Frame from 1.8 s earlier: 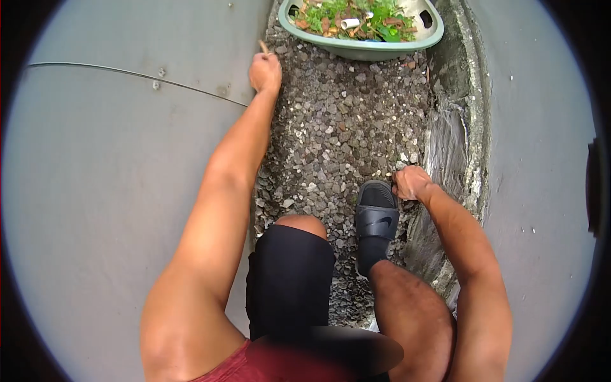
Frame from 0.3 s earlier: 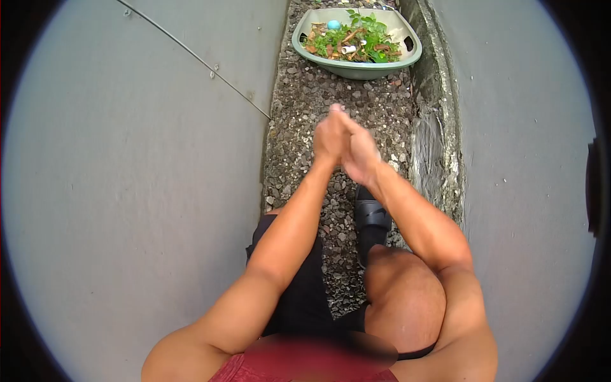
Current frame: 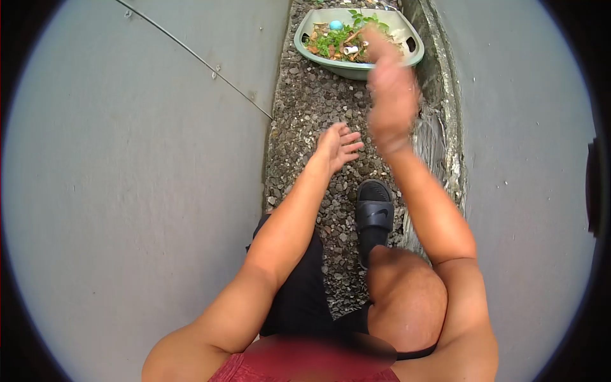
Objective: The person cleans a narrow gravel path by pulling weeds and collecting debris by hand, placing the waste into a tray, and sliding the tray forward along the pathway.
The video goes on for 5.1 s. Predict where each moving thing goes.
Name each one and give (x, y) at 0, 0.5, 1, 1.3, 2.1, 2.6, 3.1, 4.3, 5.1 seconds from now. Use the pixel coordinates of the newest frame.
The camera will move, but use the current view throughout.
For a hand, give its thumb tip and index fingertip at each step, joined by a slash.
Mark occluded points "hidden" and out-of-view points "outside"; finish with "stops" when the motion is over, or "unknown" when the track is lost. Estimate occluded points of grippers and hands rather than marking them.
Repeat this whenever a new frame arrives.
left hand: (343, 123)/(353, 129) (363, 100)/(397, 114) (374, 101)/(397, 116) (291, 92)/(280, 95) (317, 98)/(319, 100) (379, 123)/(376, 109) (331, 85)/(368, 91) (314, 108)/(320, 110) (331, 99)/(313, 87)
right hand: (367, 78)/(364, 48) (368, 124)/(359, 123) (351, 145)/(346, 125) (338, 170)/(329, 154) (365, 105)/(350, 97) (355, 145)/(358, 112) (395, 147)/(389, 125) (417, 84)/(375, 74) (351, 160)/(342, 135)

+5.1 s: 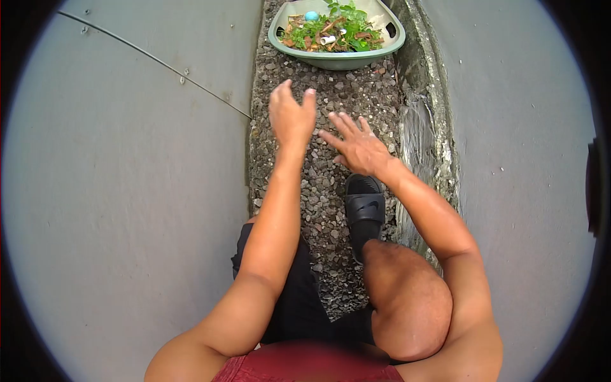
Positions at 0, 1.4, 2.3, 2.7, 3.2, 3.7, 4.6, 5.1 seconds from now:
pale green plastic tray: (336, 32) (336, 32) (336, 32) (336, 32) (336, 32) (336, 28) outside outside
left hand: (309, 92)/(290, 81) (62, 206)/(58, 143) (117, 211)/(104, 176) (136, 192)/(110, 165) unknown

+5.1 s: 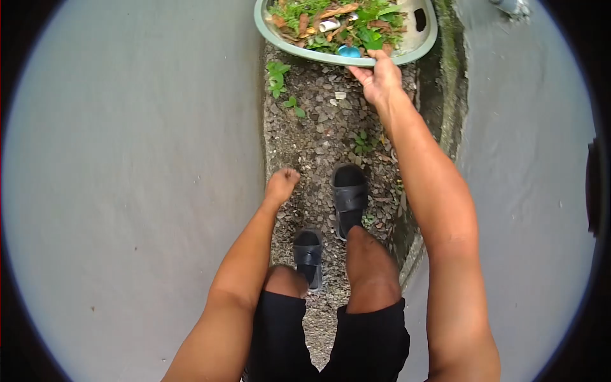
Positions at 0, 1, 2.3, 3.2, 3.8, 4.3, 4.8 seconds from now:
broad-leaved weed bunch: (277, 77) (268, 76) (308, 124) (306, 113) (300, 67) hidden hidden
leafy green weed: (361, 143) (361, 143) (375, 128) hidden hidden hidden hidden
fern-like green weed: (367, 87) (367, 87) (367, 87) (383, 61) (387, 40) hidden hidden
left hand: (296, 175)/(293, 176) (285, 83)/(283, 84) (320, 97)/(318, 102) (317, 95)/(314, 100) (294, 48)/(301, 50) (341, 63)/(330, 52) (357, 116)/(352, 112)
right hand: (370, 50)/(366, 52) (379, 96)/(379, 100) (378, 118)/(378, 122) (380, 59)/(379, 56) (392, 32)/(395, 28) (389, 58)/(392, 59) (383, 137)/(385, 138)

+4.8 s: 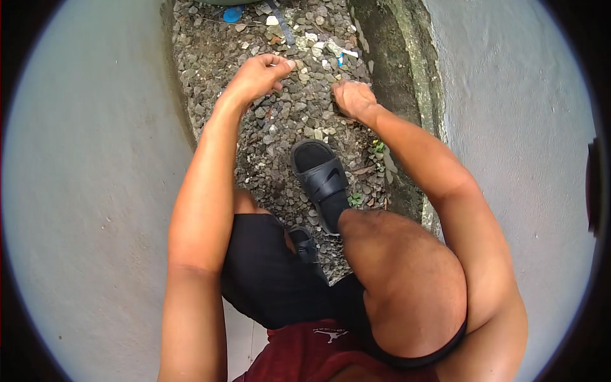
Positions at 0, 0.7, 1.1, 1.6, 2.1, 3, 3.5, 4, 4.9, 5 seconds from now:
left hand: (294, 64)/(287, 67) (283, 88)/(275, 91) (291, 87)/(283, 91) (288, 89)/(281, 93) (276, 90)/(269, 93) (302, 94)/(293, 92) (300, 94)/(290, 90) (293, 93)/(285, 92) (297, 96)/(288, 94) (297, 97)/(288, 94)
right hand: (338, 92)/(341, 94) (347, 111)/(347, 109) (355, 105)/(356, 106) (332, 94)/(338, 95) outside (367, 148)/(371, 146) (369, 155)/(370, 155) (373, 166)/(374, 165) (354, 163)/(355, 159) (358, 179)/(359, 174)

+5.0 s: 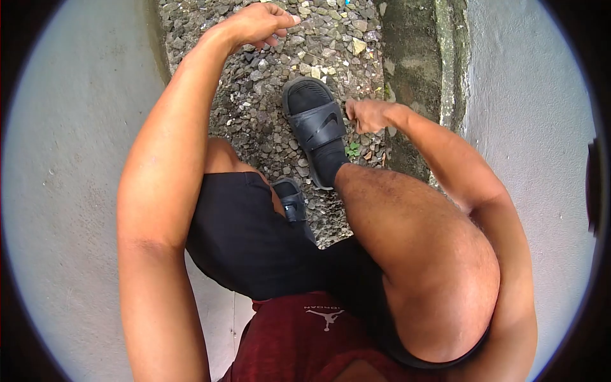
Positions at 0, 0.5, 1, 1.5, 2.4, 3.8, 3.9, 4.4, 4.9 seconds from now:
left hand: (298, 21)/(285, 21) (297, 23)/(284, 23) (315, 22)/(303, 23) (283, 21)/(275, 25) (276, 26)/(265, 30) (269, 29)/(260, 33) stops
right hand: (358, 127)/(360, 121) (348, 148)/(361, 150) (372, 87)/(370, 92) (398, 61)/(388, 67) (368, 175)/(373, 171) (362, 163)/(368, 161) (362, 161)/(370, 157) (367, 133)/(373, 129) (378, 96)/(381, 95)

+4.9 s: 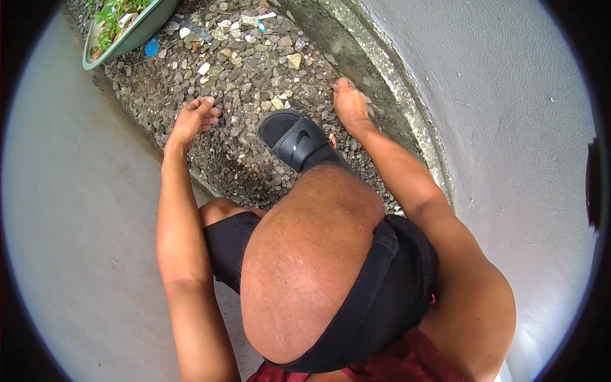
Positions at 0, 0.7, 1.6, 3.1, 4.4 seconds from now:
right hand: (338, 90)/(341, 88) (336, 144)/(336, 141) (273, 94)/(275, 92) (292, 54)/(296, 49) unknown

